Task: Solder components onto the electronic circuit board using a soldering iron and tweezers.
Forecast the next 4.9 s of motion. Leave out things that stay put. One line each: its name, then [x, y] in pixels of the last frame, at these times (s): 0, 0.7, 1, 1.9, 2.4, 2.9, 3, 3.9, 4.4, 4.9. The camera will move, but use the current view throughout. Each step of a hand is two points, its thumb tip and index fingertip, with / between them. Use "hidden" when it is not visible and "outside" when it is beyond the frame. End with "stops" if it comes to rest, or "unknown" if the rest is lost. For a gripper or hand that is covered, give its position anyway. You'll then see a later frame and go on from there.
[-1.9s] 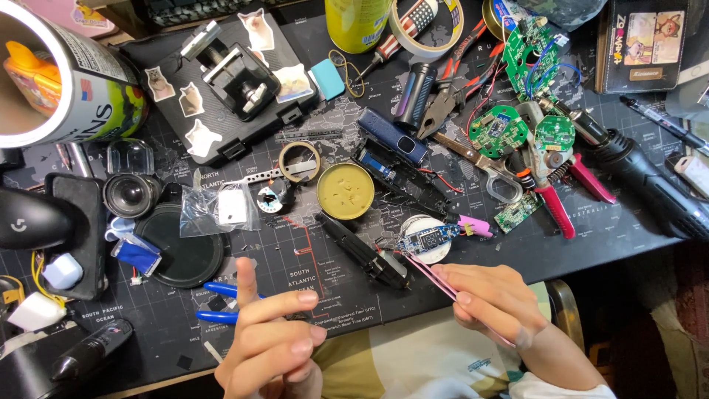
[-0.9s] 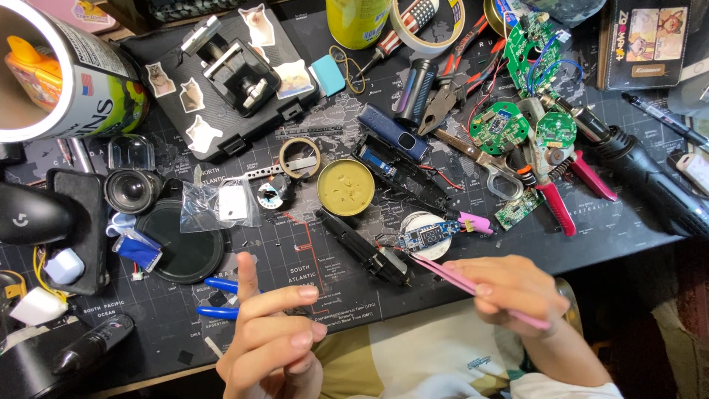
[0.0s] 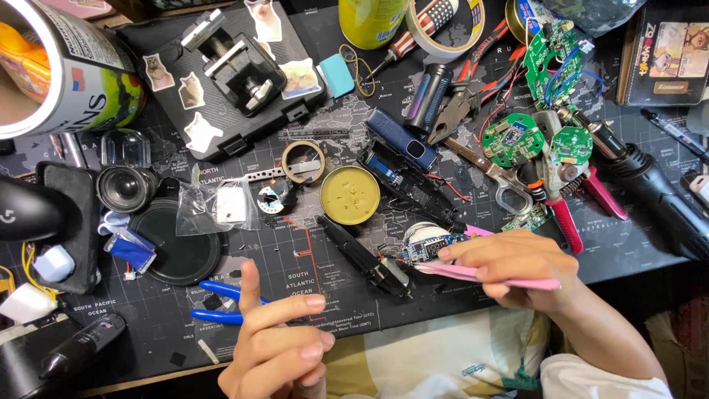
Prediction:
pink tweezers: [487, 276] [483, 300] [480, 300] [481, 299] [480, 298] [509, 305] [508, 306] [508, 312] [505, 317] [497, 312]
left hand: [298, 342]/[316, 354] [307, 350]/[319, 356] [307, 351]/[319, 354] [306, 351]/[316, 355] [310, 361]/[316, 352] [422, 300]/[406, 288] [426, 298]/[406, 292] [415, 290]/[410, 295] [414, 286]/[407, 290] [405, 281]/[404, 281]
right hand: [491, 289]/[479, 276] [483, 313]/[480, 295] [481, 312]/[477, 296] [480, 311]/[477, 295] [479, 310]/[479, 294] [528, 318]/[512, 303] [528, 321]/[511, 305] [519, 325]/[510, 311] [503, 322]/[506, 314] [498, 322]/[499, 309]

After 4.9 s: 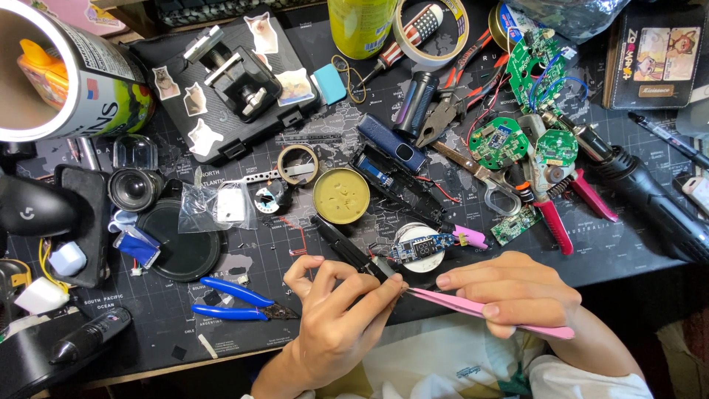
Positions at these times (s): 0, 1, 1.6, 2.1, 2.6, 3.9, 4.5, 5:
pink tweezers: [489, 313] [485, 311] [484, 313] [479, 310] [458, 319] [448, 313] stops
left hand: [400, 281]/[399, 281] [396, 281]/[398, 280] [395, 279]/[396, 281] [392, 273]/[385, 267] [390, 275]/[376, 265] [403, 271]/[393, 258] stops
right hand: [490, 322]/[490, 309] [479, 320]/[486, 307] [486, 326]/[484, 307] [477, 320]/[482, 308] [459, 325]/[465, 317] [447, 314]/[463, 316] stops

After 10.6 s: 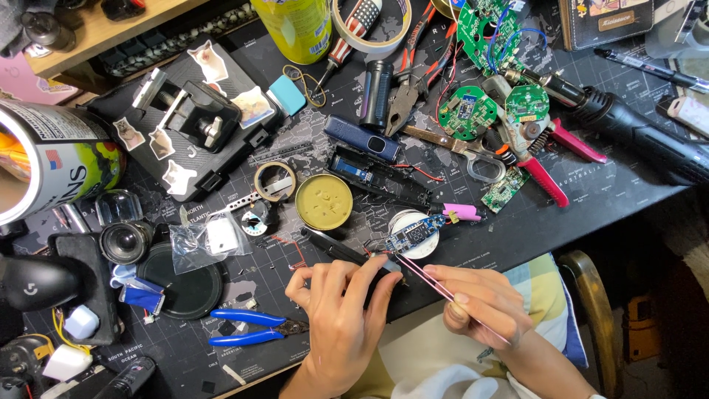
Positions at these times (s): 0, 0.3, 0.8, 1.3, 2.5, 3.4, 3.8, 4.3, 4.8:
pink tweezers: [451, 298] [452, 298] [451, 297] [451, 297] [451, 298] [450, 297] [451, 299] [453, 300] [427, 321]
left hand: [396, 270]/[385, 261] [396, 270]/[385, 262] [396, 270]/[385, 262] [396, 270]/[385, 260] [396, 269]/[385, 260] [396, 270]/[385, 260] [396, 270]/[385, 261] [394, 271]/[383, 261] [379, 333]/[377, 295]
right hand: [453, 304]/[464, 299] [455, 305]/[465, 301] [452, 304]/[464, 299] [452, 303]/[464, 298] [453, 303]/[463, 299] [453, 303]/[464, 300] [453, 304]/[464, 300] [456, 308]/[466, 304] [415, 336]/[397, 312]

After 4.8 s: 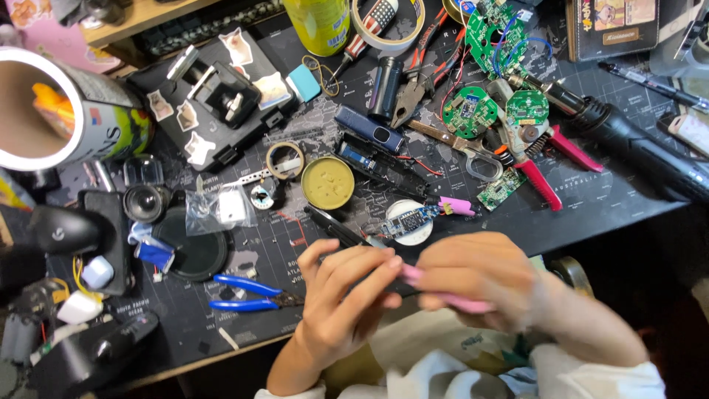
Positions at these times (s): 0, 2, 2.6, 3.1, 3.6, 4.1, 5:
pink tweezers: [443, 290] [315, 252] stops
black-handled soldering iron: hidden [525, 286] [486, 300] [487, 299] [488, 299] [487, 298] [455, 320]
left hand: [394, 300]/[396, 265] [344, 257]/[334, 246] [352, 259]/[345, 250] [354, 259]/[343, 252] stops
right hand: [430, 303]/[415, 279] [526, 299]/[534, 274] [501, 306]/[499, 298] [505, 306]/[501, 299] [506, 307]/[504, 299] [504, 305]/[502, 298] [452, 347]/[464, 330]

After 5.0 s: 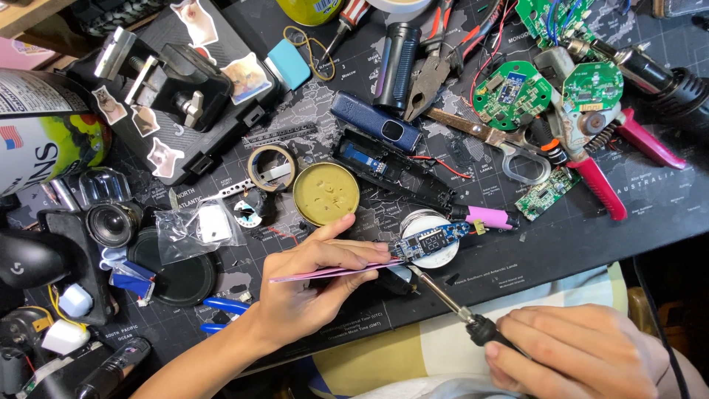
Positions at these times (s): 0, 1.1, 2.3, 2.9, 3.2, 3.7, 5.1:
black-handled soldering iron: [490, 337] [470, 339] [460, 337] [461, 339] [459, 337] [459, 338] [513, 352]
right hand: [487, 365]/[500, 349] [488, 364]/[472, 351] [476, 364]/[462, 352] [477, 363]/[463, 352] [474, 362]/[461, 351] [474, 364]/[461, 350] [510, 379]/[521, 361]

